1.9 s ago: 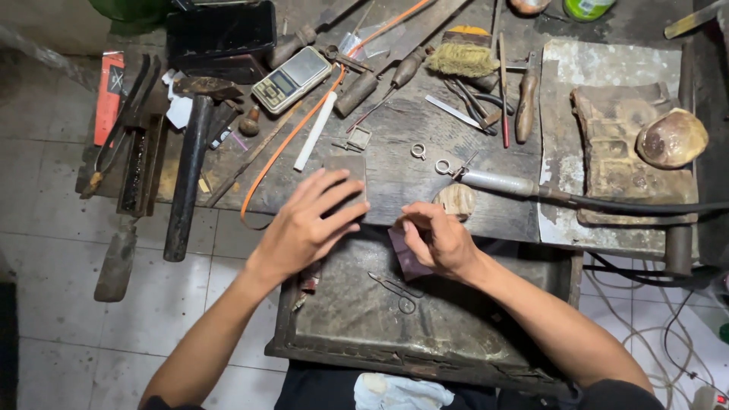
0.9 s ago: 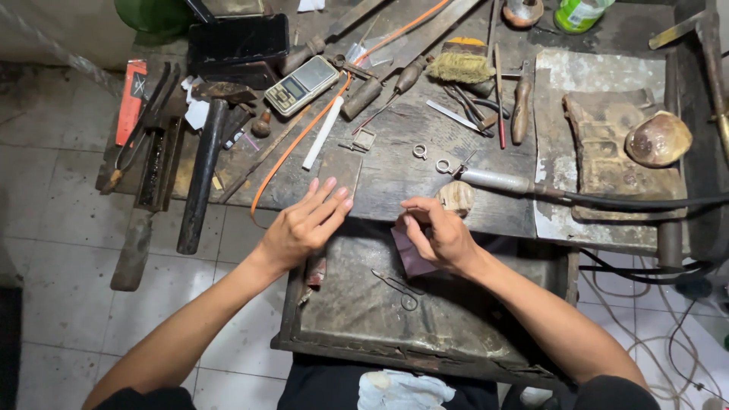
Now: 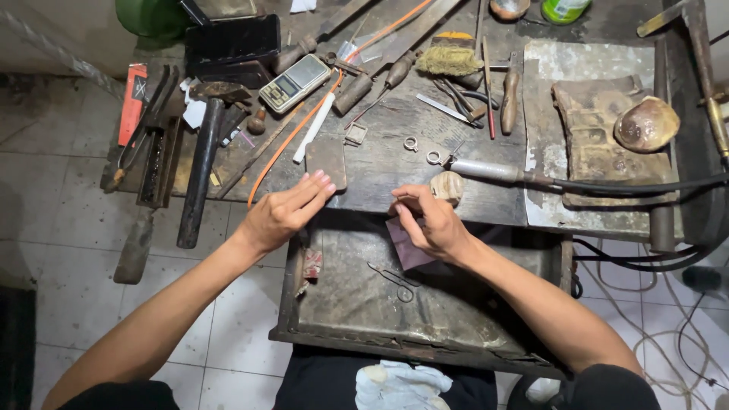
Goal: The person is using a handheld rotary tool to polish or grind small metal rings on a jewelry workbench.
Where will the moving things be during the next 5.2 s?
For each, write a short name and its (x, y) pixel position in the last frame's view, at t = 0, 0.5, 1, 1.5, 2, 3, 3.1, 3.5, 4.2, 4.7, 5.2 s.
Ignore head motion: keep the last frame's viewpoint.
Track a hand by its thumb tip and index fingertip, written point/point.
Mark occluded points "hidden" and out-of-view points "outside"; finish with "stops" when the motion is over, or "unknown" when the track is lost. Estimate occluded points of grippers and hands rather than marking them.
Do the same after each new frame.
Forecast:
flat brown rectangular block: (326, 163) (301, 144) stops
left hand: (316, 194)/(332, 187) (359, 204)/(362, 184) (398, 151)/(399, 141) (400, 127)/(397, 124) (419, 143)/(415, 138) (419, 144)/(414, 145) (419, 143)/(412, 146) (419, 145)/(409, 150) (420, 149)/(408, 154) (418, 155)/(406, 160) (429, 163)/(419, 168)
right hand: (397, 208)/(392, 194) (391, 208)/(389, 207) (450, 153)/(445, 129) (468, 175)/(454, 136) (448, 158)/(454, 125) (449, 156)/(454, 124) (449, 156)/(454, 125) (441, 162)/(449, 134) (464, 141)/(445, 148) (455, 138)/(431, 146) (442, 154)/(435, 152)

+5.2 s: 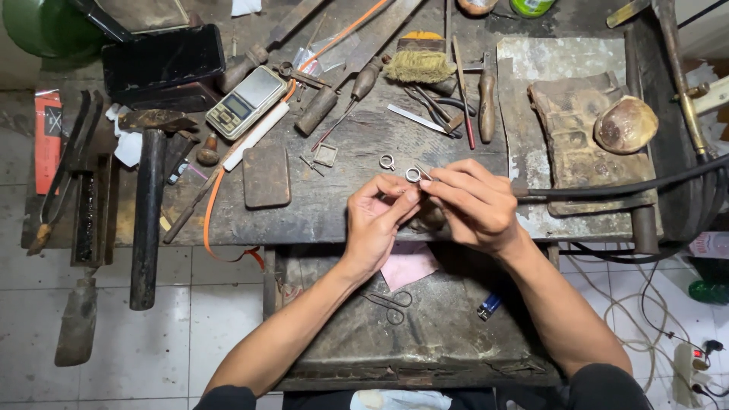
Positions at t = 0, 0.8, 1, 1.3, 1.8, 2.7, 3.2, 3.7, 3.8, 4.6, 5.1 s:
silver rotary tool handpiece: (465, 191) (447, 195) (449, 197) hidden hidden hidden hidden hidden hidden hidden (459, 197)
metal chuck key: hidden (410, 166) (413, 177) hidden hidden (417, 176) (424, 182) (427, 183) hidden hidden hidden
left hand: (413, 190)/(402, 195) (419, 201)/(404, 174) (418, 201)/(403, 180) (415, 198)/(402, 179) (406, 190)/(399, 186) (407, 190)/(401, 191) (408, 190)/(400, 193) (416, 200)/(402, 201) (417, 199)/(401, 202) (420, 200)/(406, 204) (415, 194)/(402, 196)
right hand: (432, 192)/(424, 189) (431, 189)/(418, 178) (436, 176)/(417, 165) (430, 188)/(420, 182) (420, 213)/(430, 180) (436, 182)/(435, 181) (447, 188)/(444, 184) (447, 190)/(443, 190) (447, 201)/(438, 197) (436, 186)/(439, 190) (416, 137)/(416, 133)

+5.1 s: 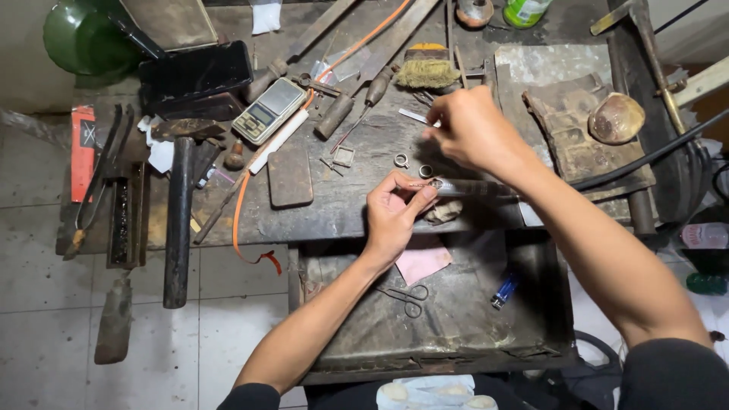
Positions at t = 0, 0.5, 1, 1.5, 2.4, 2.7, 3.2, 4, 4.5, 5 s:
silver rotary tool handpiece: (473, 188) (470, 187) (469, 187) (468, 187) (488, 203) (525, 217) (529, 177) stops
left hand: (431, 187)/(420, 190) (431, 189)/(416, 191) (431, 185)/(418, 189) (429, 185)/(417, 188) (440, 189)/(432, 201) (469, 208)/(464, 217) (342, 145)/(355, 185) (429, 202)/(388, 216) (322, 179)/(306, 173) (273, 166)/(261, 167)
right hand: (430, 135)/(429, 132) (468, 376)/(501, 360) (416, 392)/(441, 381) (414, 408)/(465, 409) (486, 232)/(477, 215) (518, 217)/(530, 204) (520, 175)/(542, 168) (519, 176)/(541, 167) stops

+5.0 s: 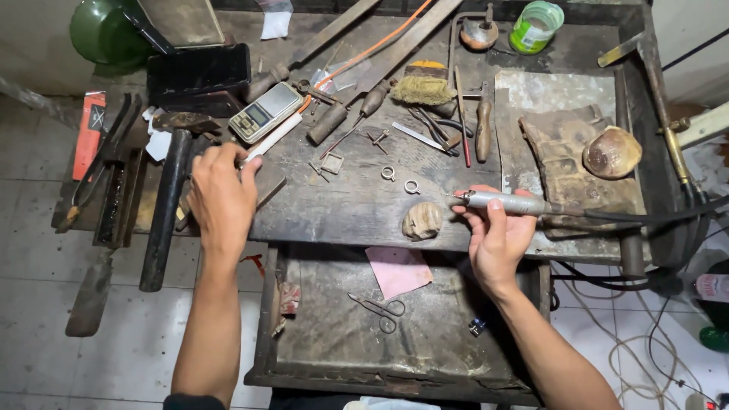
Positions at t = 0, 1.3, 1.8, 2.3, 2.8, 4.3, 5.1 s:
silver rotary tool handpiece: (505, 203) (504, 202) (502, 202) (501, 201) (502, 202) (481, 202) (491, 202)
white stick: (272, 139) (292, 133) (248, 118) (255, 112) (259, 95) (409, 213) (372, 174)
digital pocket scale: (265, 113) (265, 113) (270, 109) (279, 98) (288, 82) stops
left hand: (256, 163)/(244, 162) (278, 144)/(282, 130) (252, 143)/(243, 124) (259, 130)/(254, 129) (269, 108)/(255, 94) (411, 208)/(420, 196) (371, 183)/(379, 173)
right hand: (495, 200)/(517, 191) (494, 199)/(514, 190) (492, 199)/(512, 189) (492, 199)/(511, 189) (492, 198)/(513, 188) (471, 201)/(493, 192) (482, 199)/(500, 190)

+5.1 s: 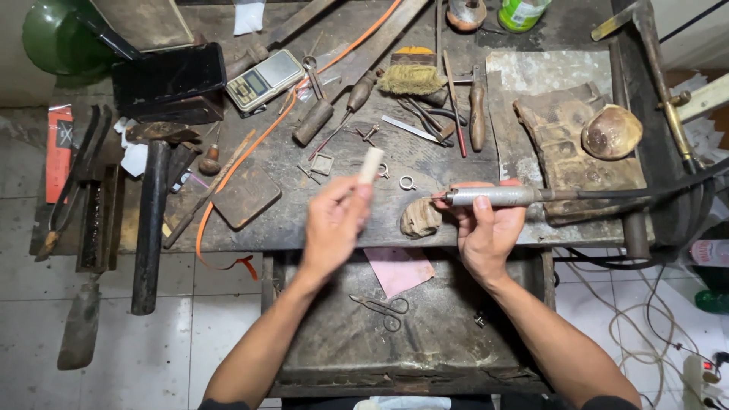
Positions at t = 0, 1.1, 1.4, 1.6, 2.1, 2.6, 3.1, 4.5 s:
silver rotary tool handpiece: (492, 197) (489, 199) (492, 199) (494, 201) (496, 200) (508, 203) stops
white stick: (366, 177) (271, 153) stops
small silver ring: (407, 182) (407, 182) (407, 182) (407, 182) (420, 192) (433, 202) stops
right hand: (482, 195)/(500, 184) (479, 198)/(497, 184) (484, 199)/(502, 186) (486, 200)/(504, 188) (487, 197)/(504, 187) (496, 202)/(524, 190) (487, 204)/(515, 199) (493, 200)/(519, 194)

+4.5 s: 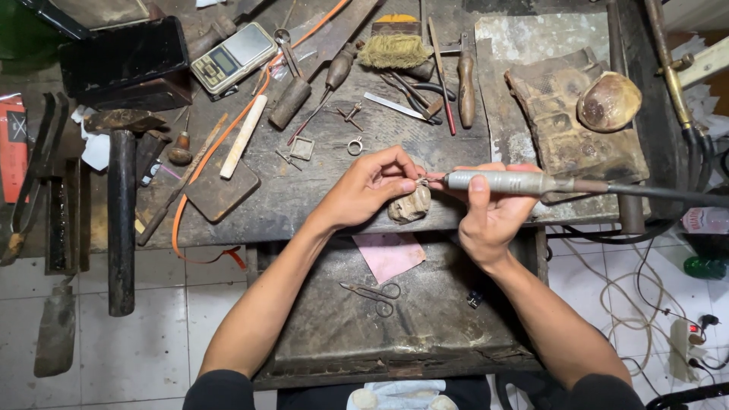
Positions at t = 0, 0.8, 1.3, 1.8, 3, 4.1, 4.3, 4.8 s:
silver rotary tool handpiece: (494, 182) (503, 182) (490, 176) (488, 173) (472, 168) (490, 171) (501, 167) (499, 177)
left hand: (416, 184)/(418, 175) (422, 181)/(430, 179) (424, 190)/(432, 183) (424, 190)/(430, 182) (421, 192)/(427, 179) (413, 180)/(406, 183) (420, 191)/(404, 189) (419, 190)/(421, 175)
right hand: (483, 176)/(511, 169) (503, 173)/(508, 162) (431, 204)/(499, 151) (436, 192)/(495, 153) (434, 189)/(482, 153) (471, 176)/(505, 154) (484, 169)/(521, 153) (483, 173)/(526, 163)

